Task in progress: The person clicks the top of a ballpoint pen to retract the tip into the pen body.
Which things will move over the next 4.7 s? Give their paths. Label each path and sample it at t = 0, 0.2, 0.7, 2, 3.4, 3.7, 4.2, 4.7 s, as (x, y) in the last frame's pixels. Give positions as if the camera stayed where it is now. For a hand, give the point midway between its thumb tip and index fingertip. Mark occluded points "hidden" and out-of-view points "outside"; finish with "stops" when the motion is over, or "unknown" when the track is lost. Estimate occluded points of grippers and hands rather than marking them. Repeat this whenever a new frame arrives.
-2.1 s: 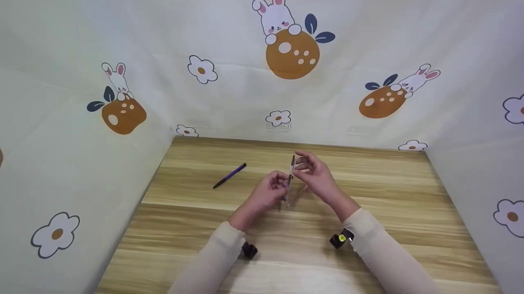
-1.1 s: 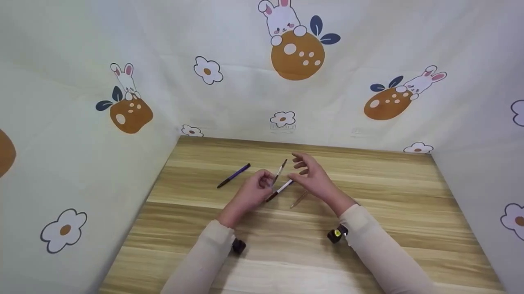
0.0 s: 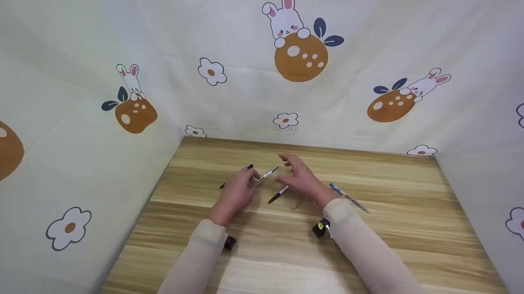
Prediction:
clear gray ballpoint pen: (262, 179) (260, 180) (253, 181) (247, 183) stops
left hand: (254, 186) (252, 186) (245, 186) (239, 187) (252, 184) (259, 184) (271, 187) (279, 190)
right hand: (273, 169) (271, 169) (265, 171) (261, 172) (279, 173) (286, 175) (296, 178) (300, 179)

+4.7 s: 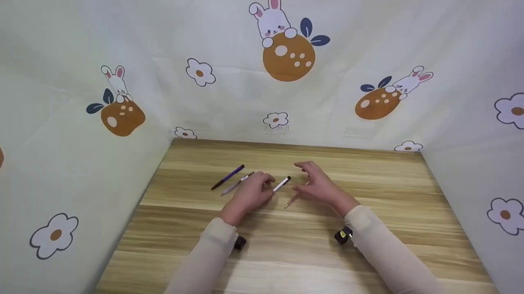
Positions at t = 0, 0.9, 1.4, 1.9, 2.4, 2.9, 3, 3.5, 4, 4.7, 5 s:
black and white ballpoint pen: (276, 189) (276, 189) (276, 189) (276, 188) (283, 180) (291, 179) (292, 179) (296, 179) (298, 178) stops
left hand: (271, 190) (273, 193) (272, 193) (272, 192) (280, 184) (288, 183) (289, 184) (292, 185) (295, 183) stops
right hand: (291, 178) (294, 180) (294, 180) (296, 179) (299, 168) (300, 163) (299, 163) (298, 162) stops

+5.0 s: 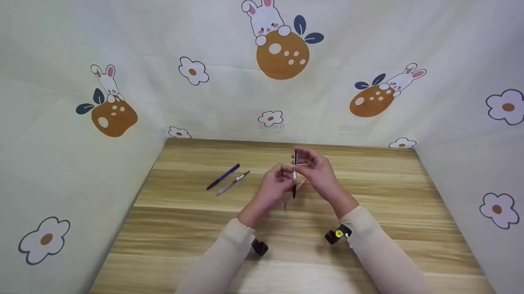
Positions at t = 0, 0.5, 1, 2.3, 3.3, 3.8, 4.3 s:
black and white ballpoint pen: (295, 175) (295, 174) (294, 174) (285, 175) (266, 179) (260, 182) (254, 185)
left hand: (292, 180) (291, 179) (291, 179) (281, 180) (262, 185) (256, 187) (251, 190)
right hand: (290, 160) (290, 160) (290, 160) (287, 161) (278, 167) (273, 171) (269, 173)

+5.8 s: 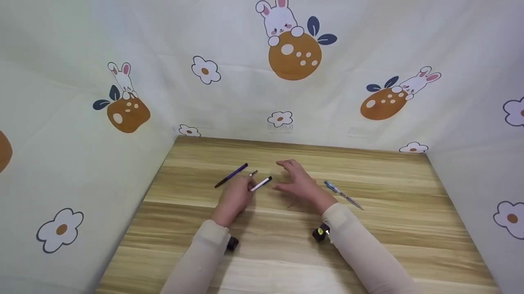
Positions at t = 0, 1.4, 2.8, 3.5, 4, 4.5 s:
left hand: (250, 192) (274, 190) (296, 198) (296, 199) (295, 198) (299, 195)
right hand: (272, 177) (297, 181) (313, 185) (314, 187) (314, 186) (317, 177)

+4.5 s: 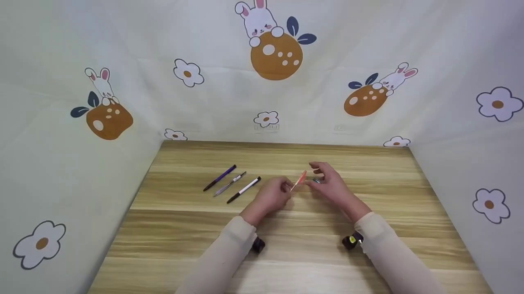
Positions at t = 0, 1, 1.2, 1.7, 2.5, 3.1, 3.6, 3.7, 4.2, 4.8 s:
translucent orange ballpoint pen: (293, 188) (297, 183) (298, 182) (299, 181) stops
left hand: (288, 194) (292, 190) (292, 190) (293, 189) stops
right hand: (305, 175) (301, 167) (300, 168) (298, 166) (295, 163) stops

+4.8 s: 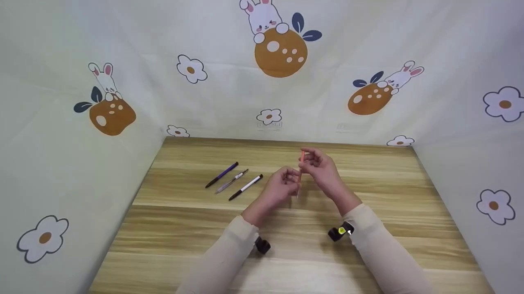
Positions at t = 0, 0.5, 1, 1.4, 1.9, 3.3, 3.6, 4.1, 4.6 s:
translucent orange ballpoint pen: (300, 176) (298, 176) (290, 178) (281, 179) (275, 183) (265, 189) stops
left hand: (296, 183) (295, 183) (287, 184) (277, 187) (270, 189) (257, 194) (257, 195) (261, 187) (273, 184)
right hand: (296, 159) (295, 159) (295, 162) (292, 167) (288, 171) (280, 177) (281, 177) (286, 177) (298, 180)

